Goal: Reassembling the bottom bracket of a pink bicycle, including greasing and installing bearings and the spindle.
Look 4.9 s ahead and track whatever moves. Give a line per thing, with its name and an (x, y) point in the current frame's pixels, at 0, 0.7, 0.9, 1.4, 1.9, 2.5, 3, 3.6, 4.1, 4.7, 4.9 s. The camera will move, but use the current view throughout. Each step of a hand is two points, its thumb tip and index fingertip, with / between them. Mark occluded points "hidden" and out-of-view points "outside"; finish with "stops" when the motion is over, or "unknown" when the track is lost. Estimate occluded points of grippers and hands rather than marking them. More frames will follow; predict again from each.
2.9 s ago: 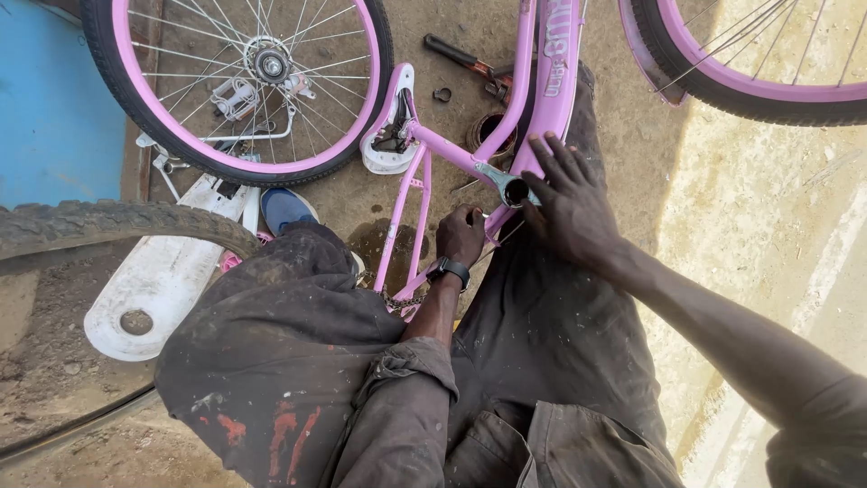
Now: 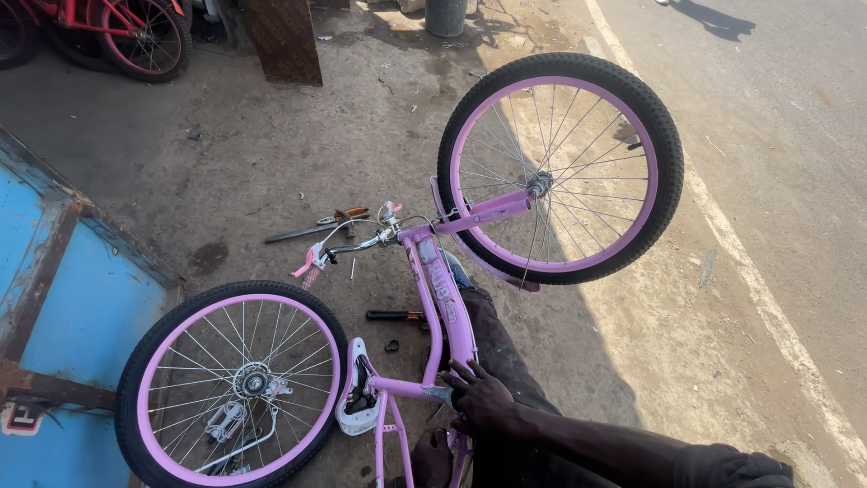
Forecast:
pink bicycle frame: (462, 355) (469, 349) (467, 351) (465, 355) (461, 352) (451, 365) (467, 381) (461, 374) (464, 376) stops
left hand: (440, 434)/(443, 438) (445, 435)/(448, 437) (446, 434)/(449, 437) (446, 435)/(448, 436) (444, 438)/(449, 441) (444, 448)/(448, 447) (463, 459)/(459, 451) (463, 452)/(460, 447) (466, 452)/(462, 448) (462, 446)/(461, 459) (460, 445)/(461, 459)
right hand: (455, 426)/(454, 398) (470, 412)/(461, 401) (460, 416)/(450, 400) (449, 409)/(451, 405) (450, 399)/(447, 395) (449, 398)/(440, 399) (455, 408)/(443, 407) (448, 399)/(443, 406) (451, 401)/(456, 414) (460, 407)/(451, 418) (454, 443)/(453, 413)

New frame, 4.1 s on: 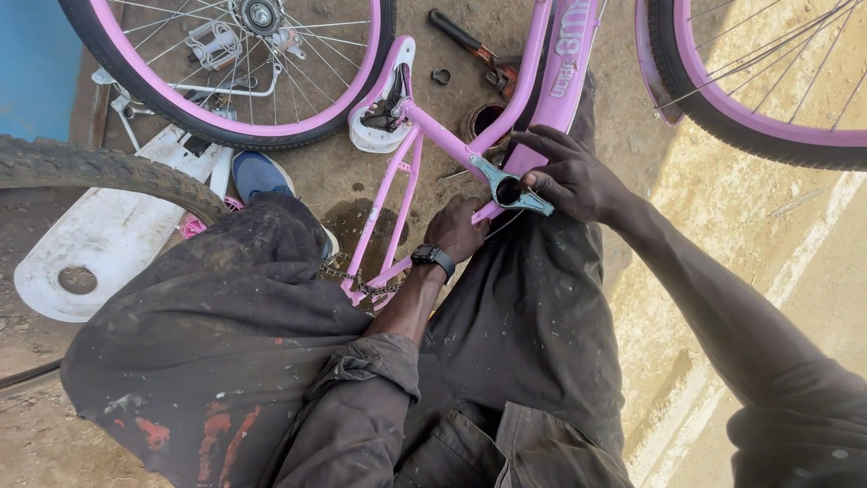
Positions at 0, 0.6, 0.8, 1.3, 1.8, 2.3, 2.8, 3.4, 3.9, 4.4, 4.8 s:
pink bicycle frame: (535, 144) (535, 150) (536, 150) (535, 150) (533, 144) (535, 148) (504, 132) (447, 71) (449, 63) stops
left hand: (490, 220)/(485, 213) (492, 215)/(481, 223) (492, 213)/(482, 224) (495, 211)/(484, 219) (489, 219)/(483, 218) (497, 215)/(486, 218) (468, 194)/(457, 202) (418, 119)/(416, 147) (413, 109)/(415, 139) (416, 108)/(420, 138) (418, 103)/(422, 134)
right hand: (533, 172)/(522, 188) (543, 187)/(518, 189) (509, 219)/(520, 185) (501, 232)/(517, 188) (490, 226)/(501, 193) (554, 229)/(526, 199) (653, 223)/(600, 198) (558, 153)/(518, 123) (505, 157)/(500, 95) (477, 164)/(488, 92) (469, 173)/(486, 99)

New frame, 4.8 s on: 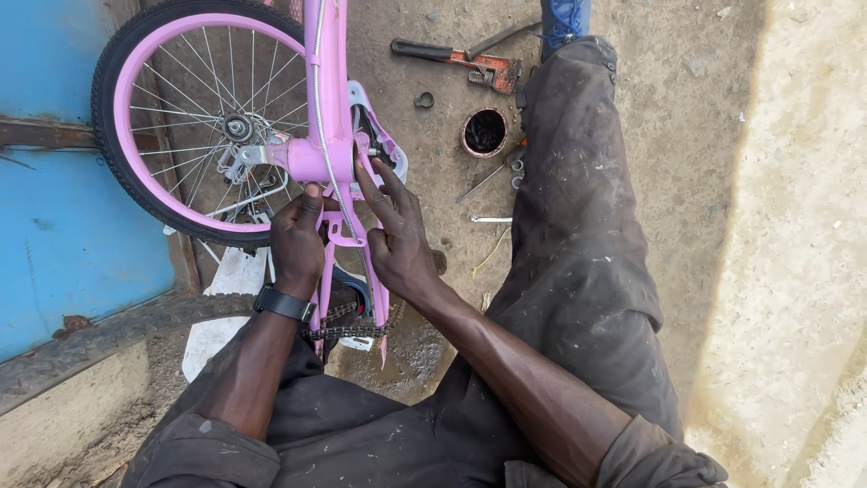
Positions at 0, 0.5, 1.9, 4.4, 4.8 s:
pink bicycle frame: (329, 130) (329, 128) (328, 129) (364, 109) (356, 129)
left hand: (309, 186)/(335, 207) (306, 185)/(332, 205) (308, 181)/(336, 203) (323, 174)/(326, 187) (332, 194)/(339, 207)
right hand: (382, 235)/(358, 166) (401, 220)/(368, 163) (424, 205)/(411, 165) unknown

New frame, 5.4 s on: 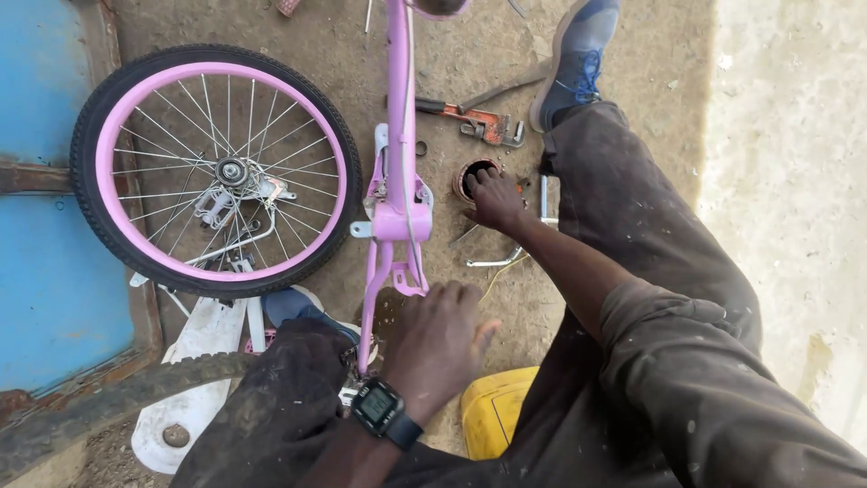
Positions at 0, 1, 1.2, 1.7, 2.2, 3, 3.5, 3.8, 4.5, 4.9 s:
left hand: (489, 325)/(470, 302) (450, 329)/(434, 336) (406, 313)/(397, 324) (386, 255)/(356, 251) (385, 239)/(372, 250) (390, 242)/(379, 245) (391, 243)/(377, 248) (396, 243)/(382, 254) (400, 245)/(382, 240) (398, 243)/(379, 246)
right hand: (471, 211)/(478, 177) (497, 206)/(488, 187) (517, 219)/(498, 200) (456, 279)/(450, 236) (450, 278)/(441, 235) (449, 267)/(432, 236) (441, 280)/(431, 236) (445, 284)/(428, 236) (461, 248)/(437, 233) (479, 247)/(459, 209)

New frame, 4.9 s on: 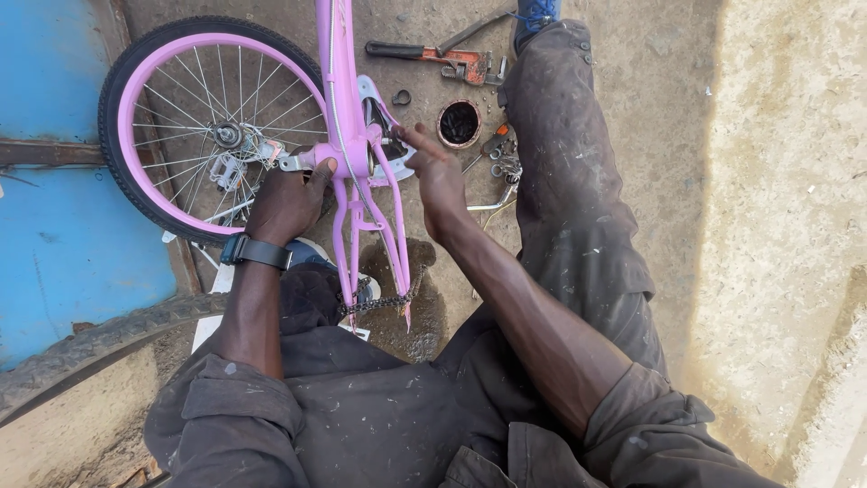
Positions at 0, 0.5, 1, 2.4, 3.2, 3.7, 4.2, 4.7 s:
left hand: (327, 159)/(320, 169) (333, 162)/(321, 173) (332, 159)/(322, 172) (307, 137)/(312, 131) (313, 134)/(286, 108) (306, 130)/(292, 111) stops
right hand: (409, 160)/(391, 125) (401, 192)/(375, 140) (401, 175)/(376, 112) (456, 124)/(385, 148) (437, 87)/(376, 136) (400, 100)/(364, 131) (418, 141)/(374, 149) (411, 122)/(369, 140)

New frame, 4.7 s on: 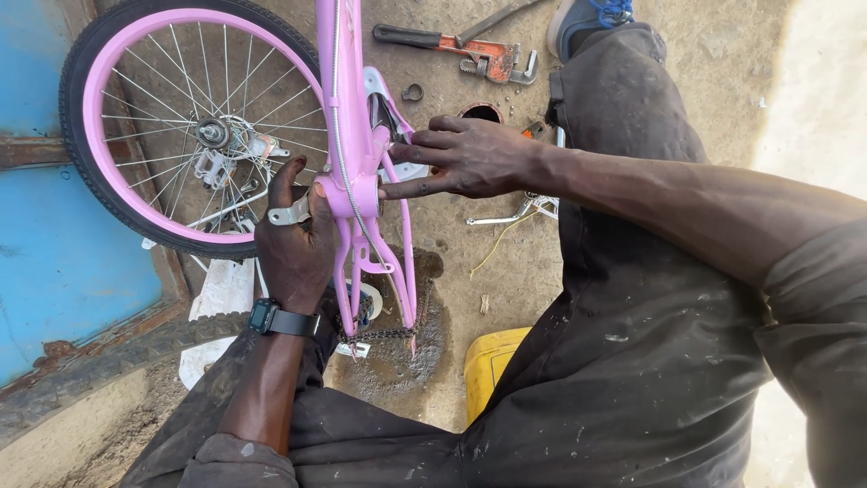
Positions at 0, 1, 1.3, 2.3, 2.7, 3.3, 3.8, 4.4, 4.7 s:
pink bicycle frame: (349, 159) (352, 169) (351, 173) (341, 105) (364, 103) (330, 96) (356, 82) stops
left hand: (314, 185)/(301, 158) (320, 195)/(305, 167) (328, 198)/(304, 176) (330, 150)/(322, 136) (347, 163)/(314, 134) (344, 222)/(325, 207) (399, 253)/(390, 238) (401, 255)/(401, 236) (403, 258)/(403, 244)
right hand: (437, 164)/(389, 190) (442, 215)/(409, 167) (417, 232)/(398, 163) (464, 212)/(468, 144) (482, 227)/(477, 167) (424, 234)/(417, 178) (384, 198)/(390, 133) (405, 200)/(391, 154) (393, 200)/(384, 152)

